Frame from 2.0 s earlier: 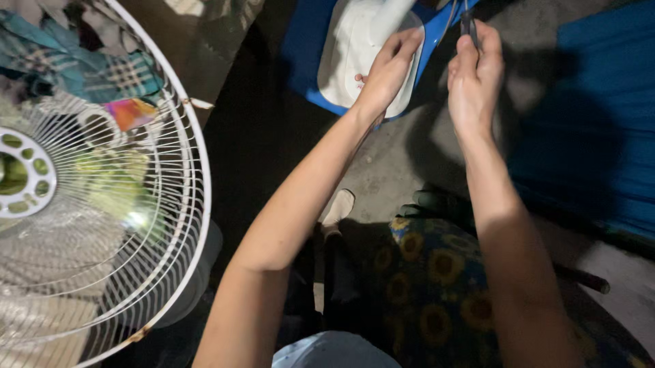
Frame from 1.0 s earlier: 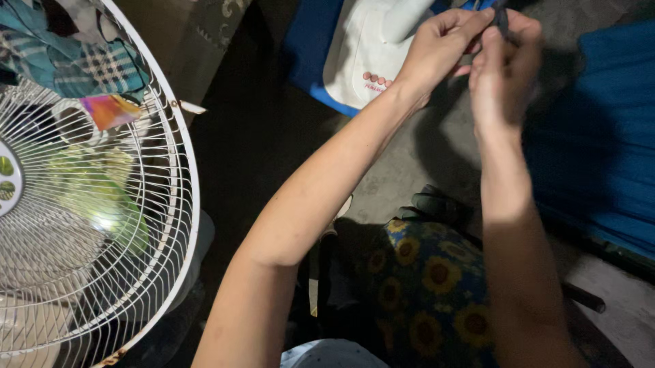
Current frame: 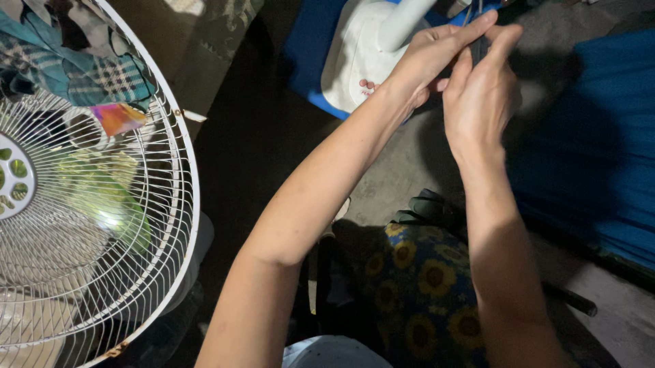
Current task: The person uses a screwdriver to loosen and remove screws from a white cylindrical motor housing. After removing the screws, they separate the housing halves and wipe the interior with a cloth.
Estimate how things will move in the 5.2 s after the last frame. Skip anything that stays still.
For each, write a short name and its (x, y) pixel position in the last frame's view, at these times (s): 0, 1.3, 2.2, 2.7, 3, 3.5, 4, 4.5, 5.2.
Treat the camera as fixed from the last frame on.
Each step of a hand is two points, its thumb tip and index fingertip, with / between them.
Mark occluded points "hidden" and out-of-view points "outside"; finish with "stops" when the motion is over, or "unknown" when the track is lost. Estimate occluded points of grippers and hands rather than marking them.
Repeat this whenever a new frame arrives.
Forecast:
black-handled screwdriver: (479, 41) (469, 54) (468, 44) (470, 41) (467, 45) (467, 49) (466, 53) (472, 53) (468, 59)
left hand: (487, 20)/(479, 52) (479, 27)/(465, 52) (474, 25)/(467, 46) (470, 19)/(476, 44) (481, 22)/(472, 42) (479, 35)/(461, 43) (475, 34)/(461, 40) (475, 38)/(471, 49) (483, 41)/(466, 54)
right hand: (463, 55)/(489, 41) (483, 60)/(464, 58) (484, 63)/(460, 60) (480, 60)/(462, 59) (477, 58)/(464, 62) (472, 62)/(464, 70) (477, 57)/(469, 64) (490, 61)/(470, 62) (480, 65)/(477, 66)

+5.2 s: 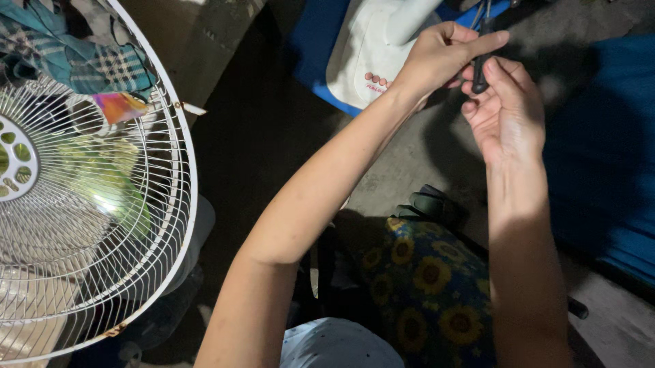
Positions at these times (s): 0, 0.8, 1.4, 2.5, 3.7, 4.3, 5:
left hand: (500, 38)/(481, 50) (493, 23)/(495, 41) (493, 14)/(488, 45) (490, 27)/(475, 51) (497, 20)/(485, 41) (499, 28)/(490, 52) (479, 17)/(489, 28)
right hand: (495, 63)/(492, 63) (500, 61)/(475, 60) (497, 58)/(477, 54) (486, 65)/(484, 57) (486, 60)/(482, 62) (480, 75)/(491, 70) (497, 63)/(462, 65)

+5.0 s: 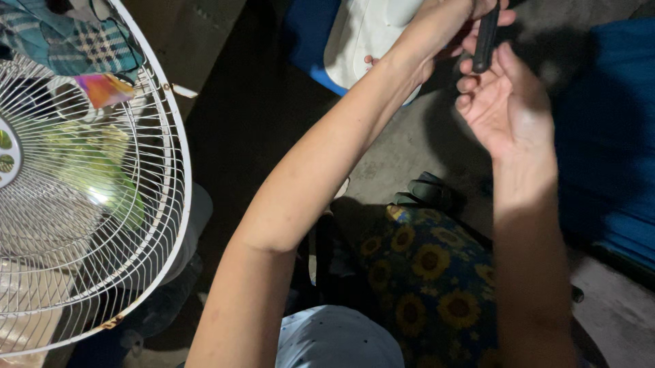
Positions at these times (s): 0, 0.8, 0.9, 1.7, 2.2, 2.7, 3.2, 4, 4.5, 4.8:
black-handled screwdriver: (487, 33) (506, 26) (500, 27) (496, 31) (484, 36) (500, 28) (505, 29) (493, 33) (491, 32) (503, 29)
left hand: outside/(499, 7) outside/(499, 26) (500, 1)/(514, 1) outside/(491, 29) outside/(503, 8) outside/(505, 12) (512, 4)/(496, 31) (492, 8)/(499, 20) (483, 0)/(504, 10) (488, 2)/(508, 19)
right hand: (508, 43)/(470, 46) (506, 45)/(501, 44) (498, 48)/(504, 49) (500, 46)/(505, 44) (509, 42)/(471, 42) (519, 38)/(494, 37) (496, 47)/(514, 43) (495, 50)/(523, 26) (511, 45)/(473, 44) (515, 38)/(500, 33)

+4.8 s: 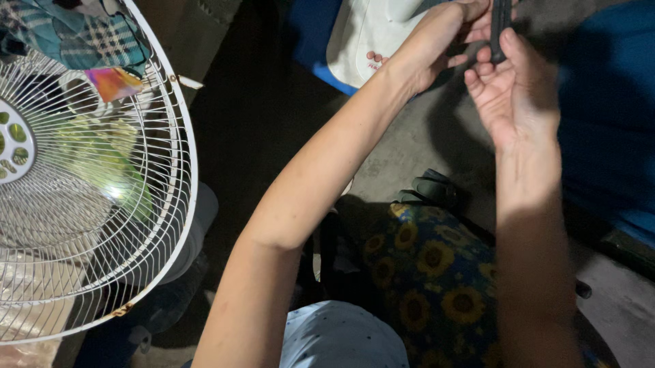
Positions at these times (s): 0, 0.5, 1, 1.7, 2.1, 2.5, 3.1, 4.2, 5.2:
black-handled screwdriver: (500, 26) (504, 25) (494, 31) (483, 31) (498, 23) (495, 29) (484, 29) (490, 27) (484, 35)
left hand: outside/(506, 16) outside/(489, 26) (493, 0)/(493, 19) (481, 2)/(491, 20) (475, 9)/(493, 22) (479, 4)/(489, 20) (481, 7)/(482, 28) outside/(483, 13) (487, 5)/(483, 18)
right hand: (512, 34)/(496, 30) (495, 37)/(505, 37) (486, 55)/(508, 20) (497, 40)/(464, 41) (497, 40)/(499, 43) (492, 56)/(499, 45) (485, 36)/(492, 26) (492, 32)/(489, 36) (460, 49)/(499, 35)

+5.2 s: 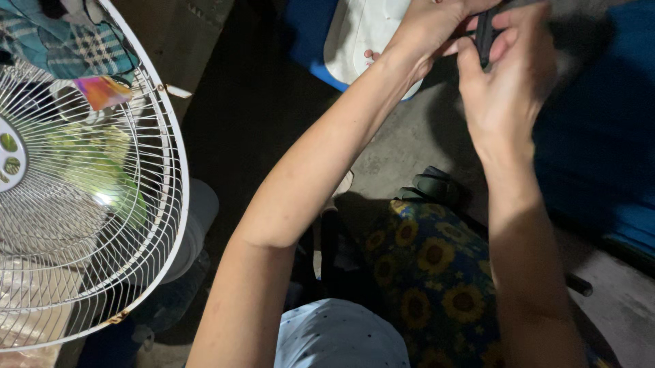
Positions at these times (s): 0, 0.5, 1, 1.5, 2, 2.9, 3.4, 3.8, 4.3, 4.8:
left hand: outside/(484, 11) outside/(484, 8) outside/(493, 6) outside/(484, 27) outside/(479, 8) outside/(478, 4) unknown
right hand: (461, 44)/(500, 29) (503, 27)/(467, 24) (488, 35)/(479, 18) (474, 39)/(501, 16) (471, 41)/(502, 19) (493, 39)/(476, 41) (478, 43)/(490, 38) (477, 38)/(497, 35) (474, 39)/(497, 35) (511, 30)/(473, 29)

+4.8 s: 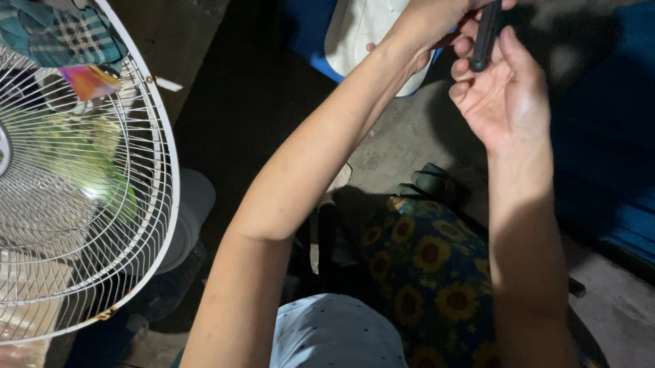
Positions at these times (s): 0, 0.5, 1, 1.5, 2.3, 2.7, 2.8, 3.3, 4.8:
black-handled screwdriver: (487, 31) (479, 37) (472, 26) (478, 15) (476, 20) (470, 23) (471, 25) (472, 26) (482, 31)
left hand: outside/(503, 9) (495, 1)/(487, 23) outside/(478, 9) outside (480, 3)/(487, 7) (482, 10)/(471, 9) (479, 11)/(474, 13) (471, 12)/(483, 26) outside
right hand: (511, 28)/(473, 27) (492, 32)/(482, 32) (497, 23)/(469, 32) (492, 18)/(475, 21) (486, 35)/(470, 39) (482, 38)/(472, 41) (483, 37)/(469, 40) (491, 39)/(460, 42) (494, 50)/(493, 36)

